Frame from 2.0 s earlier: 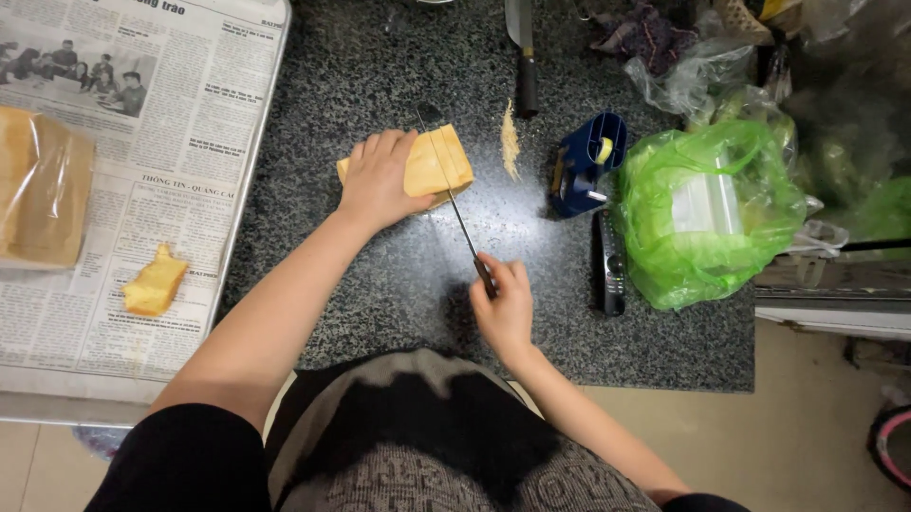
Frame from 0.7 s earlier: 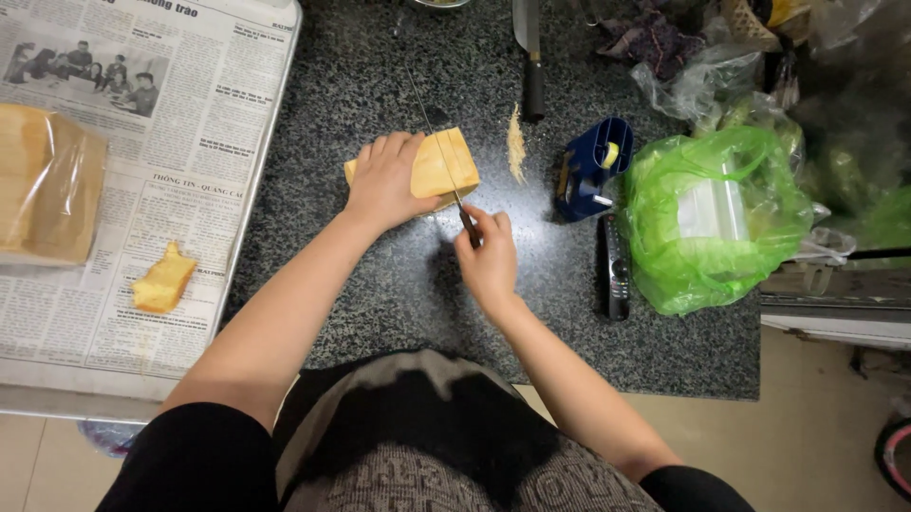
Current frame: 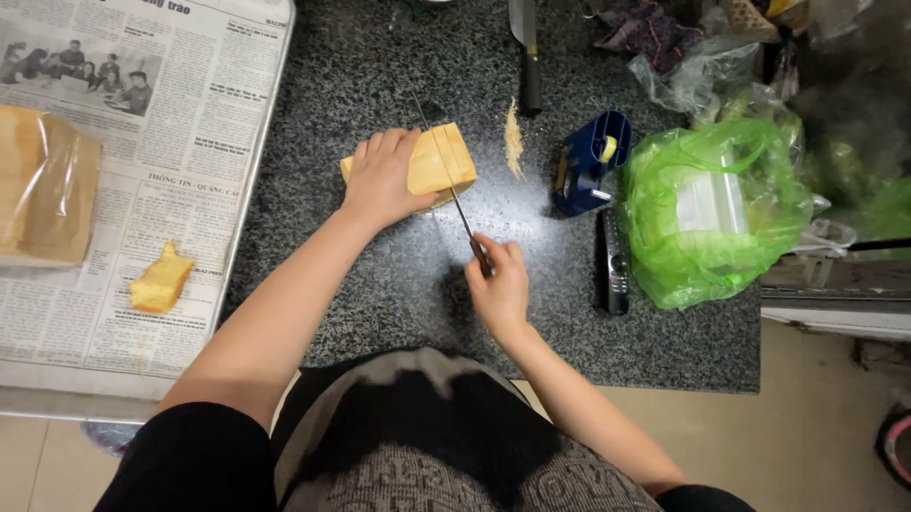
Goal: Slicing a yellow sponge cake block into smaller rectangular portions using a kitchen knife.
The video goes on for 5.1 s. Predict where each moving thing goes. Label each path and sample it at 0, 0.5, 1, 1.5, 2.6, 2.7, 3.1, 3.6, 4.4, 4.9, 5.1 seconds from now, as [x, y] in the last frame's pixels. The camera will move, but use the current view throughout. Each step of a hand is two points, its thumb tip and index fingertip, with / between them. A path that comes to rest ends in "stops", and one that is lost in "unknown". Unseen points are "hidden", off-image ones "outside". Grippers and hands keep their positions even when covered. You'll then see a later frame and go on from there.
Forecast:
long serrated knife with dark handle: [453, 191] [455, 203] [440, 163] [464, 222] [456, 202] [450, 179] [453, 188] [455, 188] [462, 212] [447, 172] [467, 211]
right hand: [475, 260]/[477, 236] [478, 270]/[479, 246] [461, 227]/[462, 202] [487, 286]/[488, 264] [482, 270]/[483, 246] [472, 245]/[474, 222] [476, 253]/[477, 230] [476, 250]/[477, 226] [485, 278]/[485, 252] [471, 238]/[471, 215] [493, 274]/[497, 250]

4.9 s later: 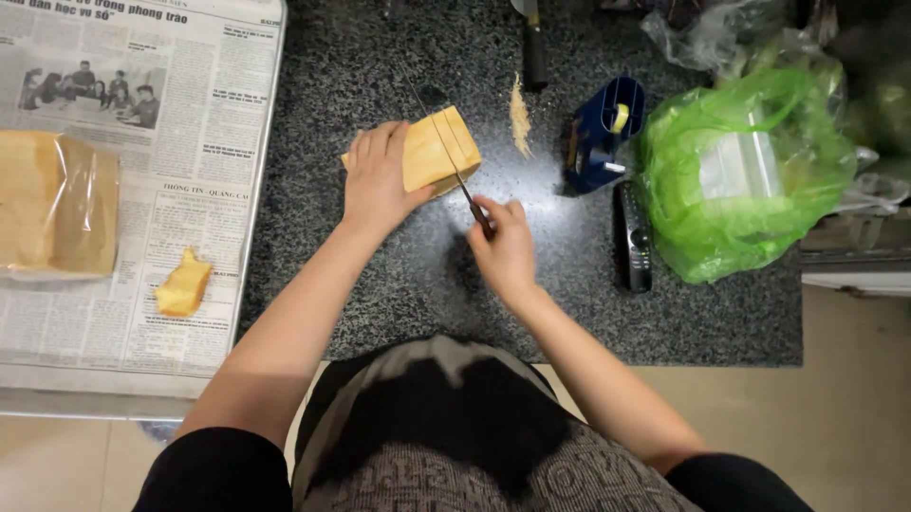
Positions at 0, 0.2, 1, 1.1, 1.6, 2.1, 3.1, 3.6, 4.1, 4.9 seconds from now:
long serrated knife with dark handle: [448, 158] [473, 197] [486, 207] [486, 205] [451, 139] [487, 212] [469, 186] [450, 142] [473, 191] [481, 203]
right hand: [478, 224]/[477, 200] [504, 259]/[507, 234] [519, 275]/[518, 245] [520, 269]/[519, 242] [481, 201]/[483, 190] [509, 277]/[512, 265] [496, 256]/[498, 242] [475, 209]/[478, 197] [500, 259]/[503, 246] [506, 271]/[509, 256]

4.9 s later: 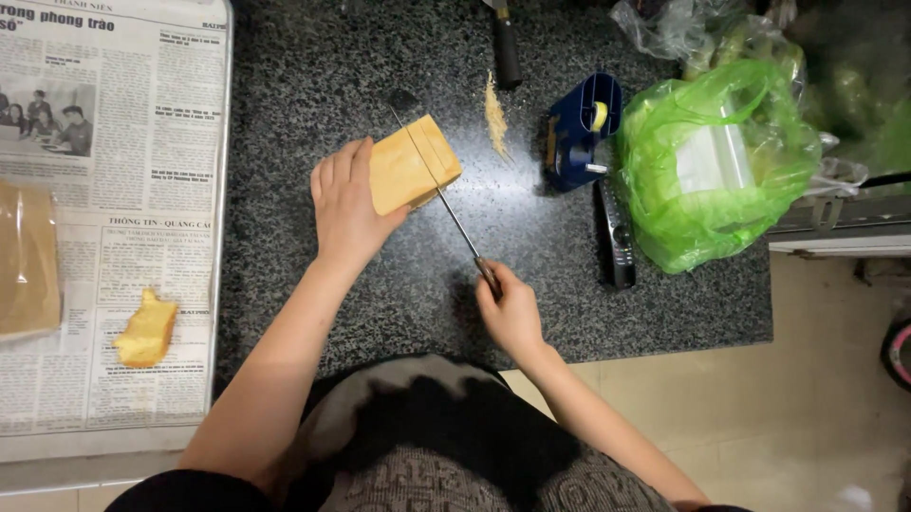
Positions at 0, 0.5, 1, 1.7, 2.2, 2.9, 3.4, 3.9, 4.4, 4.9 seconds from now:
long serrated knife with dark handle: [450, 212] [423, 165] [437, 188] [454, 220] [427, 172] [420, 160] [451, 215] [425, 171] [439, 201] [439, 199]
right hand: [481, 279]/[482, 263] [455, 233]/[456, 221] [471, 258]/[471, 245] [484, 285]/[485, 269] [461, 240]/[460, 226] [453, 231]/[453, 216] [482, 282]/[482, 265] [454, 236]/[456, 225] [468, 262]/[471, 241] [470, 258]/[471, 235]

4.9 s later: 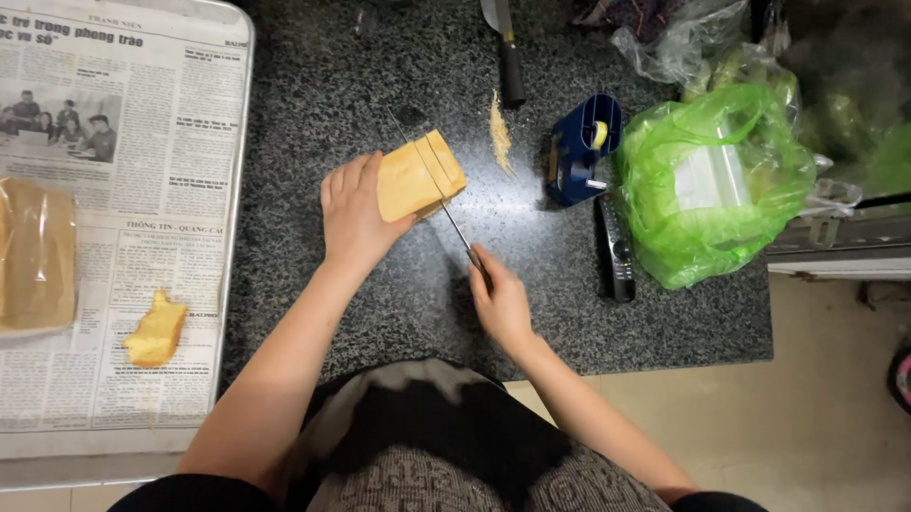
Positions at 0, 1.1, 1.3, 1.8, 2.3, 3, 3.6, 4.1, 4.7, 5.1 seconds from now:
long serrated knife with dark handle: [446, 210] [461, 232] [447, 208] [446, 208] [430, 175] [441, 202] [451, 222] [432, 181] [442, 205] [436, 192]
right hand: [474, 268]/[475, 246] [491, 297]/[497, 275] [479, 272]/[484, 252] [476, 272]/[479, 255] [458, 242]/[462, 225] [472, 268]/[476, 254] [478, 285]/[482, 271] [458, 247]/[463, 234] [470, 269]/[476, 255] [465, 258]/[470, 242]

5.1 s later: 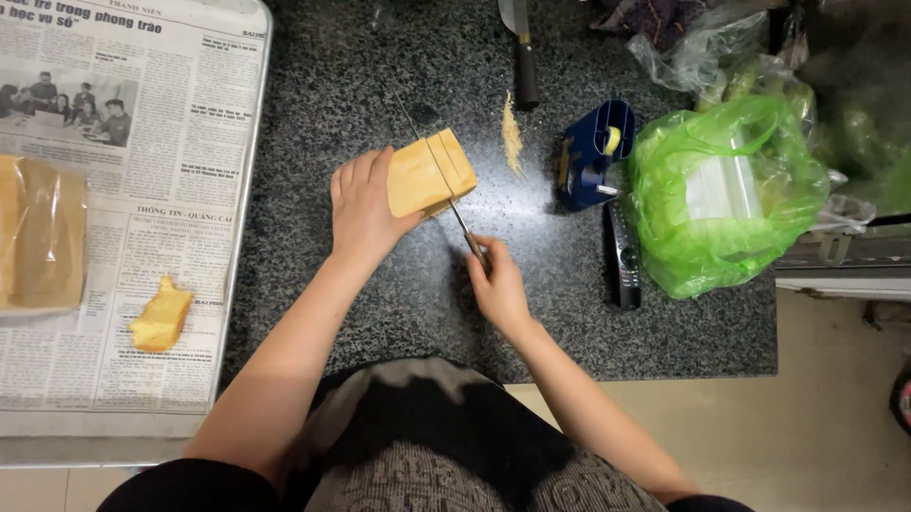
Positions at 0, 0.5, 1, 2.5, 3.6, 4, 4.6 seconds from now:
long serrated knife with dark handle: [446, 189] [451, 202] [458, 215] [441, 174] [456, 215] [448, 196] [461, 228]
right hand: [472, 257]/[477, 241] [478, 267]/[483, 252] [483, 278]/[488, 265] [463, 242]/[467, 228] [483, 282]/[486, 266] [474, 261]/[477, 247] [487, 290]/[488, 277]

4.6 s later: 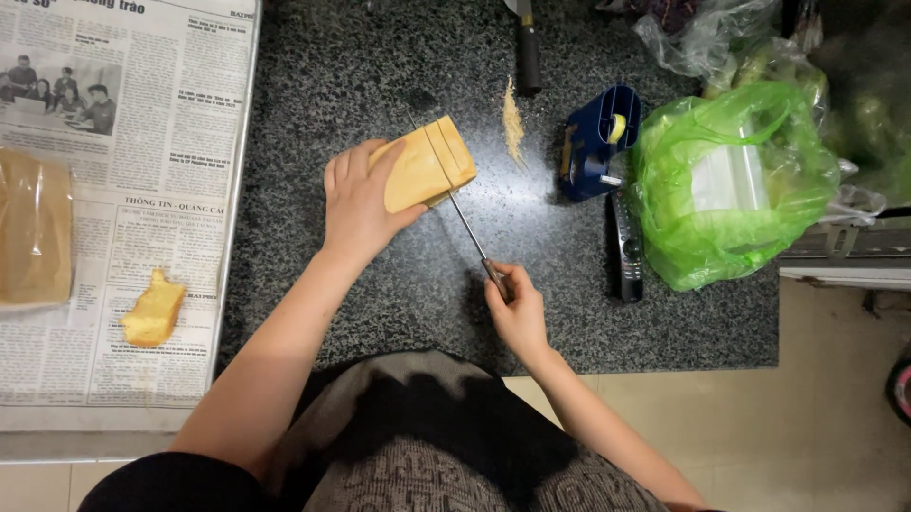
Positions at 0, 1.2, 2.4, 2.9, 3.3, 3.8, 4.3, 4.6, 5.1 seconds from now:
long serrated knife with dark handle: [463, 219] [444, 178] [449, 188] [445, 186] [452, 209] [440, 190] [461, 244] [435, 194] [456, 237]
right hand: [489, 282]/[490, 268] [468, 243]/[472, 231] [476, 255]/[480, 243] [468, 241]/[472, 225] [482, 276]/[487, 265] [464, 252]/[470, 236] [486, 303]/[484, 275] [457, 258]/[454, 228] [480, 298]/[478, 273]

